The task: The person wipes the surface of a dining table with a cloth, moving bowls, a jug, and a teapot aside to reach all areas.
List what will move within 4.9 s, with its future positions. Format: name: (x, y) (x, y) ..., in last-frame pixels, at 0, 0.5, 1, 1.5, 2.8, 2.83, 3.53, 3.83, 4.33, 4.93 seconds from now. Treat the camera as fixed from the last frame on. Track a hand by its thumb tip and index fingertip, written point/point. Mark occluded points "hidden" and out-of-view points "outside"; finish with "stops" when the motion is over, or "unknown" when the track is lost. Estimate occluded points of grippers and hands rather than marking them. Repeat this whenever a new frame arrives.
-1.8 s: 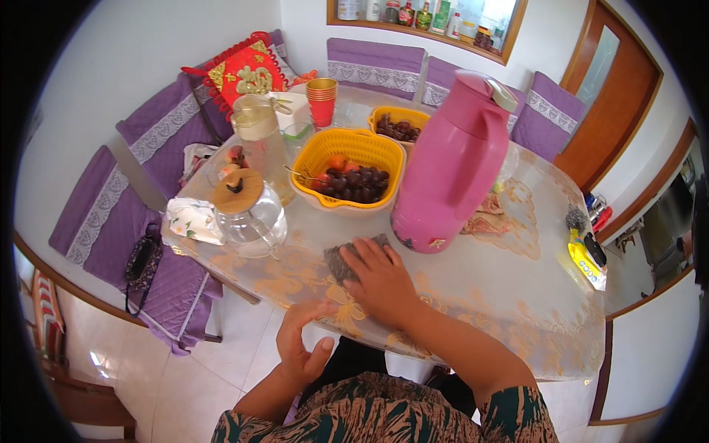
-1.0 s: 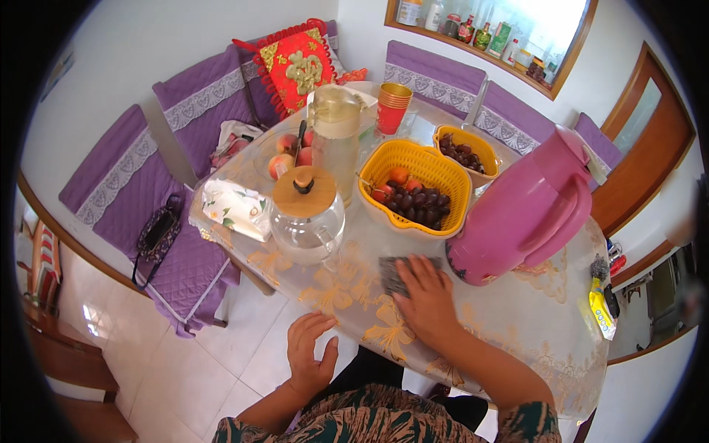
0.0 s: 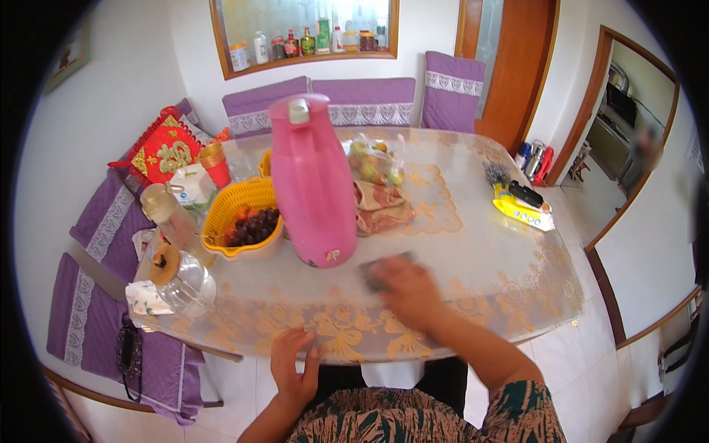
grey wiping cloth: (384, 271) (509, 281) (296, 301) (437, 244) (500, 248) (493, 257) (439, 297) (507, 250) (476, 311) (475, 259)
left hand: (310, 350)/(309, 337) (334, 336)/(332, 320) (320, 346)/(301, 319) (334, 340)/(320, 318) (338, 338)/(324, 318) (337, 337)/(324, 318) (325, 336)/(319, 318) (340, 342)/(340, 326) (372, 339)/(374, 320) (374, 334)/(366, 314)
right hand: (384, 296)/(378, 268) (499, 299)/(505, 275) (307, 332)/(287, 304) (432, 262)/(437, 237) (491, 268)/(495, 244) (483, 280)/(486, 254) (446, 316)/(445, 289) (501, 266)/(504, 246) (477, 330)/(480, 301) (477, 277)/(475, 254)

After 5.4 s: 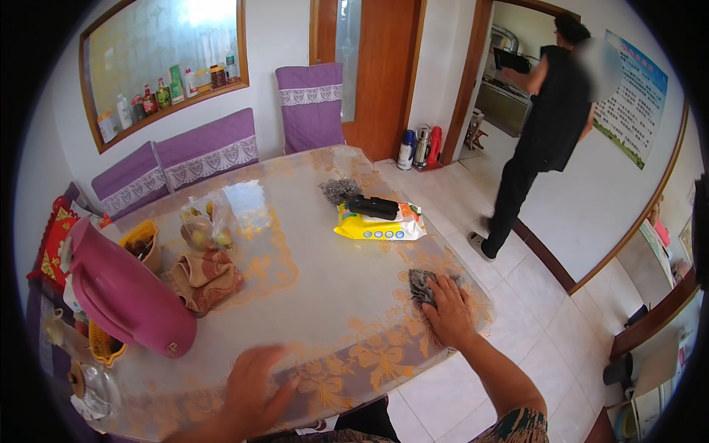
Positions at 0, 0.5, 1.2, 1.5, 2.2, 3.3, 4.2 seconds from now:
grey wiping cloth: (430, 288) (430, 287) (429, 286) (430, 287) (434, 286) (341, 271) (395, 281)
yellow pack of wet wipes: (380, 226) (374, 224) (373, 224) (373, 225) (363, 269) (266, 289) (266, 289)
black plastic case: (373, 207) (373, 207) (373, 208) (373, 208) (351, 246) (244, 263) (244, 263)
left hand: (296, 381)/(289, 351) (417, 233)/(418, 222) (419, 234)/(418, 230) (413, 245)/(412, 244) (352, 319)/(352, 317) (250, 403)/(247, 386) (234, 426)/(218, 403)
right hand: (427, 304)/(433, 279) (423, 304)/(431, 281) (422, 304)/(430, 280) (422, 304)/(430, 281) (427, 302)/(433, 278) (335, 292)/(333, 265) (390, 302)/(388, 275)

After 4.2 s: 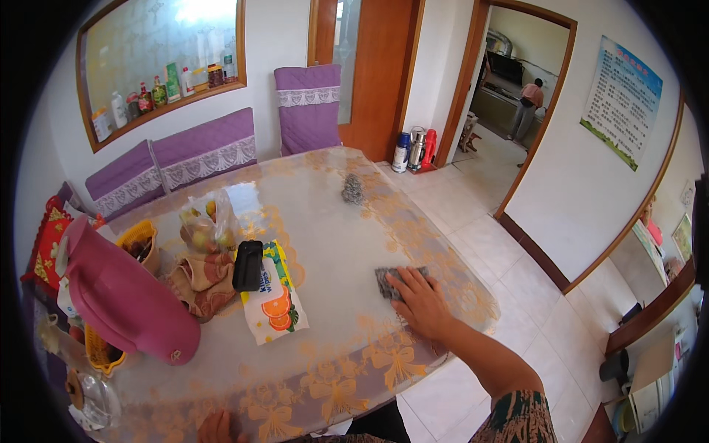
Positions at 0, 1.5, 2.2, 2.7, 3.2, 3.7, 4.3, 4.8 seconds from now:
grey wiping cloth: (399, 282) (315, 237) (359, 242) (418, 230) (322, 231) (283, 230) (333, 238) (384, 332)
left hand: (243, 436)/(224, 414) (241, 438)/(226, 418) (240, 440)/(228, 419) (240, 440)/(229, 420) (239, 438)/(229, 420) (240, 441)/(229, 423) stops
right hand: (395, 304)/(392, 277) (310, 255)/(309, 232) (350, 260)/(357, 237) (407, 242)/(416, 223) (314, 252)/(315, 228) (285, 252)/(275, 234) (342, 259)/(330, 240) (398, 362)/(382, 338)

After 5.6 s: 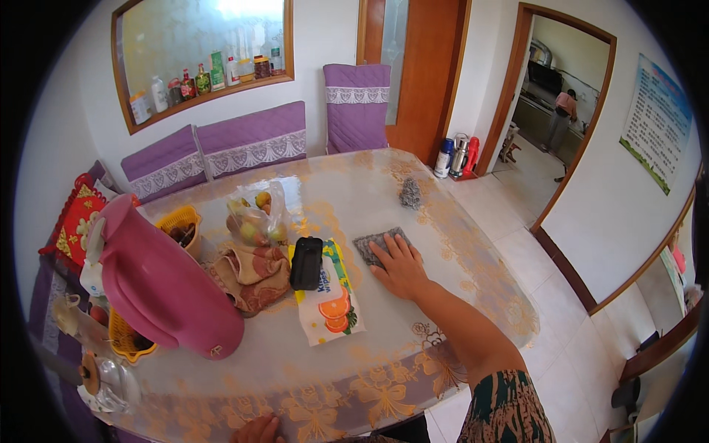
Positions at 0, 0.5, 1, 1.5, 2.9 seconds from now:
grey wiping cloth: (380, 247) (365, 251) (477, 300) (514, 305) hidden
left hand: (279, 436)/(273, 418) (278, 438)/(269, 418) (277, 430)/(271, 417) (276, 431)/(273, 418) (240, 423)/(229, 410)
right hand: (373, 268)/(373, 244) (369, 274)/(361, 253) (470, 326)/(469, 303) (499, 320)/(506, 302) unknown

